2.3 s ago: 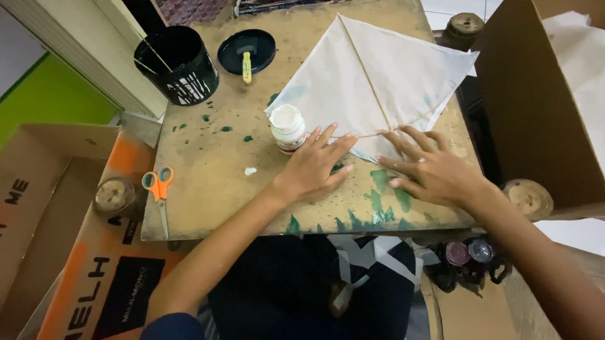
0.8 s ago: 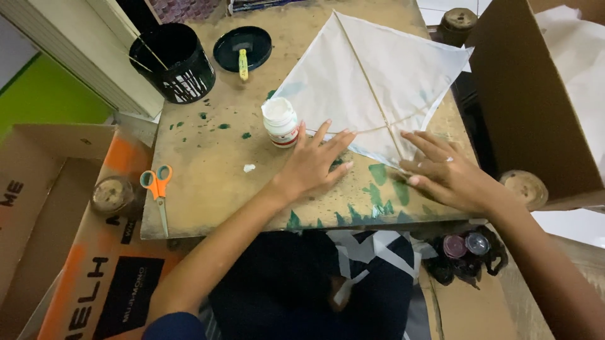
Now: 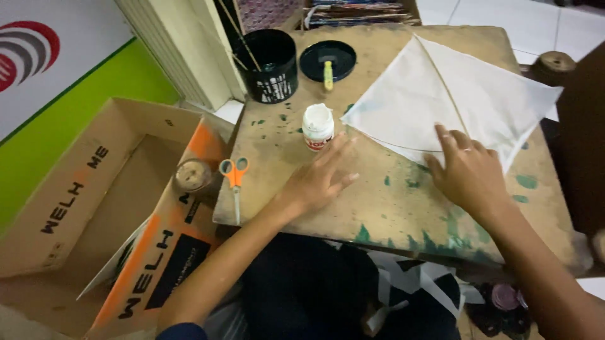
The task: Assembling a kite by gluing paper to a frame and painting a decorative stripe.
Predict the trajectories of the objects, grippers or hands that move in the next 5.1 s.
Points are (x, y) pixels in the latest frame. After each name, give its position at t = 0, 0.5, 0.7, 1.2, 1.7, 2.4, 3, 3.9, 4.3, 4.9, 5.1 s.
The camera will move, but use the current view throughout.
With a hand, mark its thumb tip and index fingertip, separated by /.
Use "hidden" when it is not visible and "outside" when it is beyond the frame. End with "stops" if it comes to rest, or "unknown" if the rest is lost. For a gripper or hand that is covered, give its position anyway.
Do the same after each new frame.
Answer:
white glue jar with red label: (319, 127) (287, 108) (288, 114) stops
left hand: (354, 177)/(353, 138) (311, 155)/(305, 121) (309, 150)/(305, 123) (371, 157)/(386, 136) (394, 152)/(407, 144) (409, 154)/(417, 145) (405, 147)/(417, 138) (439, 173)/(435, 172) (439, 168)/(436, 168) (434, 163)/(444, 158) (432, 160)/(444, 157)
right hand: (429, 156)/(442, 123) (327, 152)/(323, 103) (341, 149)/(340, 99) (457, 203)/(475, 149) (480, 204)/(491, 168) (481, 203)/(503, 161) (485, 197)/(501, 159) (488, 193)/(500, 160) (479, 192)/(493, 165) (490, 194)/(504, 166) (486, 202)/(498, 171)

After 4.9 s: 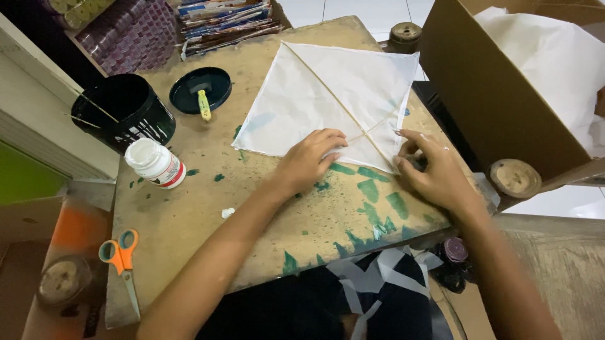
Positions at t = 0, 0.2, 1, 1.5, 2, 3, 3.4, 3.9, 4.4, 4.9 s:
left hand: (338, 155)/(345, 146) (335, 152)/(344, 145) (334, 153)/(343, 146) (334, 153)/(343, 145) (336, 153)/(347, 142) (300, 159)/(305, 139) (290, 152)/(291, 147) (289, 151)/(288, 148) (289, 148)/(291, 139) (271, 151)/(273, 141)
right hand: (399, 165)/(399, 134) (399, 174)/(396, 140) (398, 179)/(395, 143) (400, 175)/(398, 140) (391, 169)/(401, 127) (357, 151)/(347, 115) (330, 151)/(317, 120) (332, 148)/(316, 120) (323, 154)/(315, 118) (340, 143)/(322, 119)

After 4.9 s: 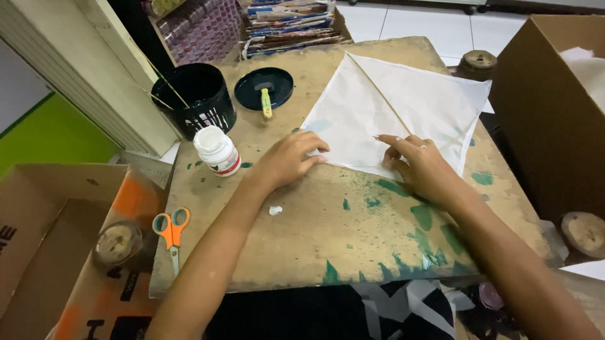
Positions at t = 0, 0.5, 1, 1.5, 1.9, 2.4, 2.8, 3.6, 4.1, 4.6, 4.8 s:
white paper kite with bamboo frame: (399, 115) (401, 114) (398, 112) (395, 111) (387, 120) (377, 117) (381, 115) (379, 116) (389, 114) (388, 112) (390, 108)
right hand: (393, 164)/(379, 137) (395, 163)/(379, 138) (398, 152)/(383, 129) (407, 155)/(390, 133) (405, 164)/(386, 142) (390, 169)/(377, 143) (388, 161)/(379, 136) (383, 160)/(376, 139) (387, 161)/(381, 139) (391, 157)/(384, 135) (393, 152)/(388, 130)

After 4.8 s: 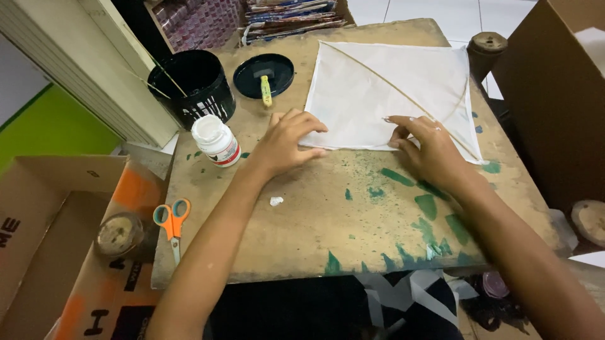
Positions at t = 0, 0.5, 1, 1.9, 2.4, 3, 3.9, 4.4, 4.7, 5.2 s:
white paper kite with bamboo frame: (391, 97) (392, 96) (392, 94) (393, 97) (394, 95) (397, 94) stops
left hand: (326, 156)/(327, 132) (325, 144)/(326, 135) (323, 140)/(320, 132) (327, 154)/(322, 143) (335, 157)/(318, 154) (331, 145)/(322, 140) (321, 139)/(335, 112) (322, 146)/(329, 130) (322, 151)/(324, 139) (327, 151)/(327, 134)
right hand: (394, 142)/(389, 120) (396, 136)/(392, 114) (395, 133)/(393, 111) (391, 136)/(389, 115) (391, 137)/(379, 117) (392, 133)/(382, 113) (394, 129)/(390, 107) (392, 130)/(383, 112) stops

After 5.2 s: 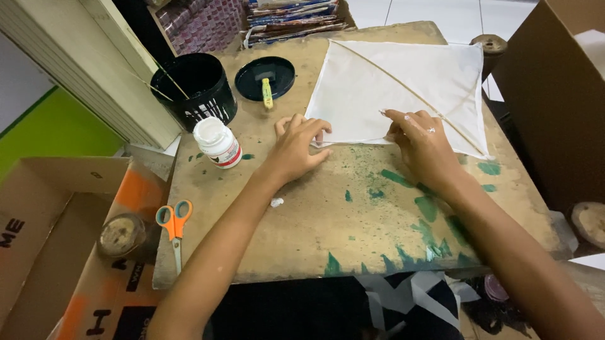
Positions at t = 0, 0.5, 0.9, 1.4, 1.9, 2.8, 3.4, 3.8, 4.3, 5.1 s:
white paper kite with bamboo frame: (400, 94) (401, 96) (400, 95) (400, 95) (400, 96) (402, 97) (397, 103) (393, 100) (383, 99) (384, 94)
right hand: (393, 131)/(382, 114) (391, 133)/(382, 114) (393, 132)/(385, 112) (394, 134)/(383, 114) (396, 134)/(385, 113) (395, 135)/(385, 112) (375, 159)/(367, 131) (347, 157)/(335, 128) (347, 150)/(338, 117) (349, 147)/(340, 113)

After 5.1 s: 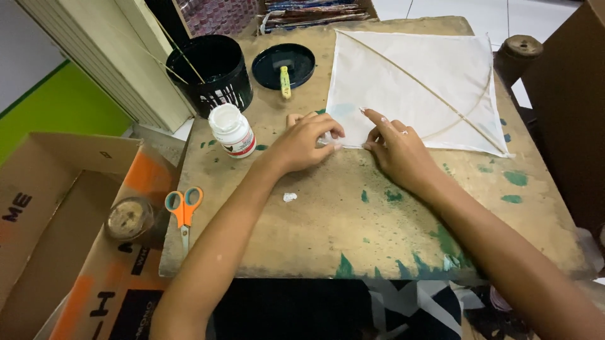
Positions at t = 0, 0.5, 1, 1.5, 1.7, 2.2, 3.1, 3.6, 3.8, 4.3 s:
white paper kite with bamboo frame: (413, 92) (412, 89) (413, 90) (413, 91) (413, 91) (414, 92) (418, 94) (408, 94) (408, 95) (405, 102)
left hand: (338, 147)/(341, 136) (334, 140)/(338, 134) (335, 139)/(343, 124) (334, 137)/(333, 102) (327, 132)/(331, 96) (337, 139)/(333, 96) (360, 143)/(343, 104) (340, 140)/(335, 101) (339, 129)/(336, 102) (346, 149)/(341, 112)
right hand: (368, 145)/(364, 108) (367, 145)/(369, 106) (367, 147)/(367, 111) (368, 147)/(368, 111) (368, 147)/(369, 111) (369, 148)/(369, 112) (375, 137)/(376, 110) (428, 144)/(422, 106) (412, 152)/(406, 112) (402, 156)/(393, 121)

